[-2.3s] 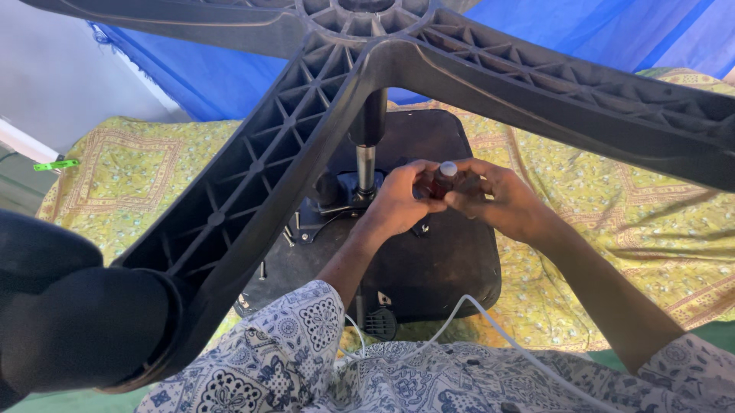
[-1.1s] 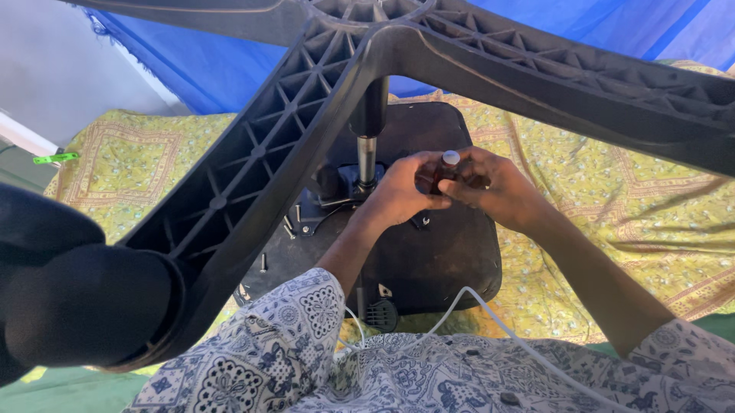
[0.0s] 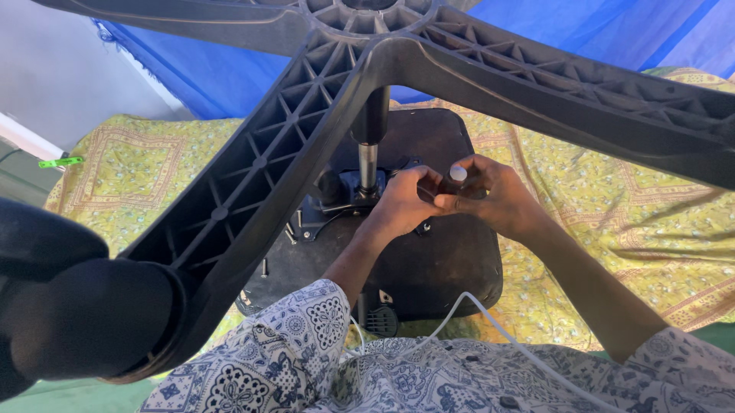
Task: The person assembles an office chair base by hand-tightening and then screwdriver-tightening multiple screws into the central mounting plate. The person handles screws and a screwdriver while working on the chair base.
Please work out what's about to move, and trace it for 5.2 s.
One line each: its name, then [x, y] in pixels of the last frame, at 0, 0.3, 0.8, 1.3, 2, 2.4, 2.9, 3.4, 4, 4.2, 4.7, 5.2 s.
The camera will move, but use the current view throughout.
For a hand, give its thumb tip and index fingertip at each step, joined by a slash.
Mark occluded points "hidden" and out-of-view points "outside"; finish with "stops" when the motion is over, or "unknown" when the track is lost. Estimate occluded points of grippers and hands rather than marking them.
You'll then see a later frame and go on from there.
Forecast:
left hand: [450, 208]/[439, 189] [448, 202]/[447, 189] [450, 206]/[445, 188] [449, 202]/[451, 169] [451, 209]/[449, 164] [451, 209]/[453, 166] [453, 206]/[453, 166] [451, 204]/[450, 163] [451, 199]/[455, 157] [458, 206]/[457, 162] stops
right hand: [441, 204]/[450, 177] [449, 201]/[444, 172] [450, 200]/[445, 184] [451, 200]/[444, 178] [446, 204]/[455, 179] [445, 202]/[452, 181] [443, 198]/[455, 174] [445, 201]/[449, 175] [452, 193]/[446, 173] [448, 192]/[453, 173] [446, 198]/[455, 178] [448, 199]/[450, 177]

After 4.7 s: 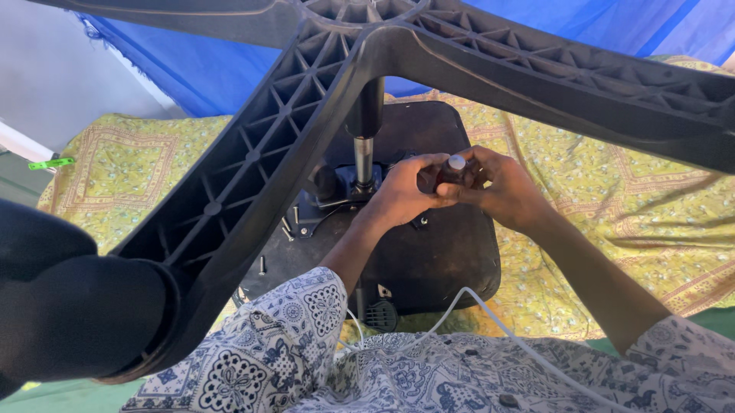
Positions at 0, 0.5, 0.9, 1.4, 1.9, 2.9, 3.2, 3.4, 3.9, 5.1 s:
left hand: [452, 201]/[447, 159] [453, 202]/[450, 161] [451, 204]/[450, 165] [452, 204]/[450, 163] [451, 205]/[446, 168] [448, 202]/[438, 179] [450, 199]/[445, 179] [448, 200]/[442, 181] stops

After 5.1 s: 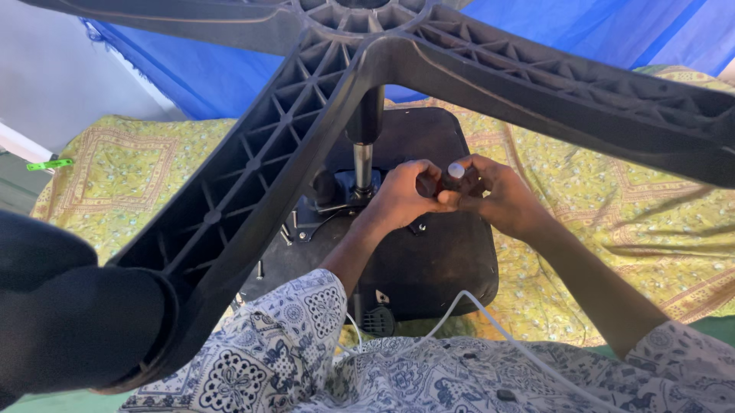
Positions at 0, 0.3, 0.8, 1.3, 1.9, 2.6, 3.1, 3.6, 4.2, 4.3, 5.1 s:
left hand: [447, 207]/[437, 185] [446, 203]/[444, 183] [447, 205]/[441, 183] [447, 208]/[441, 184] [446, 205]/[441, 184] [443, 201]/[438, 171] [446, 200]/[443, 167] stops

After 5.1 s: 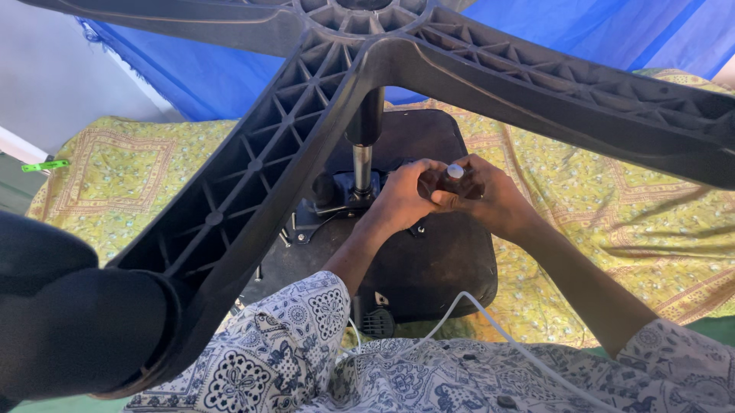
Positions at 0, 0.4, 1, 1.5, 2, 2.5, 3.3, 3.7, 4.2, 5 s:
left hand: [446, 204]/[443, 168] [448, 206]/[442, 169] [447, 202]/[449, 167] [443, 200]/[443, 172] [448, 205]/[445, 174] [445, 205]/[442, 176] [450, 202]/[441, 167] [450, 206]/[447, 170] [449, 208]/[442, 179] [408, 233]/[399, 214]
right hand: [438, 202]/[450, 180] [441, 198]/[448, 179] [444, 200]/[462, 183] [445, 196]/[441, 169] [441, 199]/[442, 173] [440, 198]/[437, 175] [437, 189]/[452, 167] [439, 198]/[452, 169] [443, 198]/[437, 174] [438, 200]/[437, 163]

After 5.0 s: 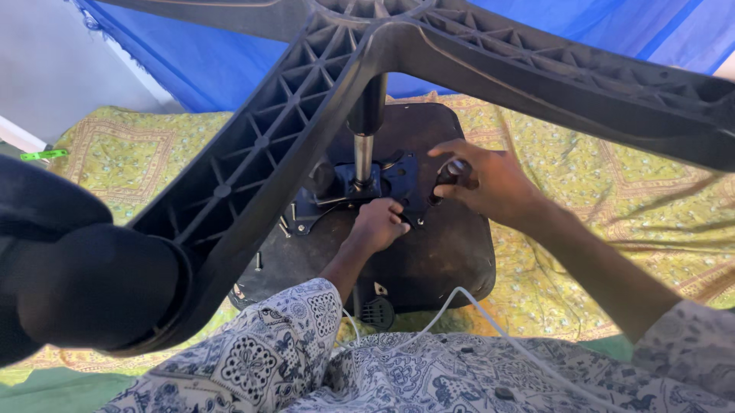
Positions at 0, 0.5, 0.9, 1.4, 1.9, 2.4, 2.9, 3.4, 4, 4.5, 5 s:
screwdriver with dark red handle: [446, 180] [440, 191] [438, 191] [437, 186] [434, 191] [441, 186] [442, 196] [440, 199] [437, 193] [456, 214] [470, 275]
left hand: [408, 229]/[399, 210] [400, 214]/[396, 221] [402, 220]/[395, 221] [405, 219]/[399, 221] [409, 223]/[399, 224] [409, 224]/[402, 227] [410, 225]/[395, 222] [408, 224]/[396, 222] [408, 221]/[395, 218] [363, 206]/[365, 211] [283, 222]/[268, 223]
right hand: [439, 196]/[437, 158] [440, 198]/[434, 182] [440, 197]/[434, 183] [430, 187]/[438, 167] [441, 200]/[431, 182] [430, 193]/[453, 168] [453, 202]/[440, 193] [453, 208]/[438, 202] [445, 202]/[437, 193] [459, 229]/[464, 217] [466, 295]/[488, 300]

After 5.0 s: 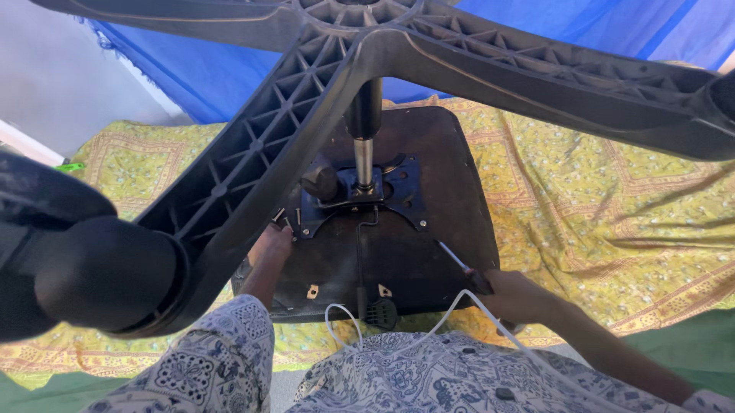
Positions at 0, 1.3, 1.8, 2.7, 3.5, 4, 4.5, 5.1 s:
screwdriver with dark red handle: [473, 275] [465, 233] [488, 240] [472, 245] [508, 231] [482, 226] [432, 233] [419, 249]
silver screw: hidden [424, 230] [318, 250] [287, 211] hidden hidden hidden hidden
left hand: [288, 228]/[273, 229] [431, 240]/[422, 225] [328, 253]/[309, 254] [294, 214]/[282, 210] [327, 155]/[308, 150] [357, 227]/[352, 224] [372, 243]/[366, 251] [386, 250]/[377, 246]
right hand: [470, 296]/[492, 300] [433, 228]/[433, 237] [466, 233]/[463, 239] [456, 248]/[453, 252] [485, 230]/[494, 238] [468, 240]/[485, 239] [421, 256]/[432, 255] [409, 269]/[415, 265]

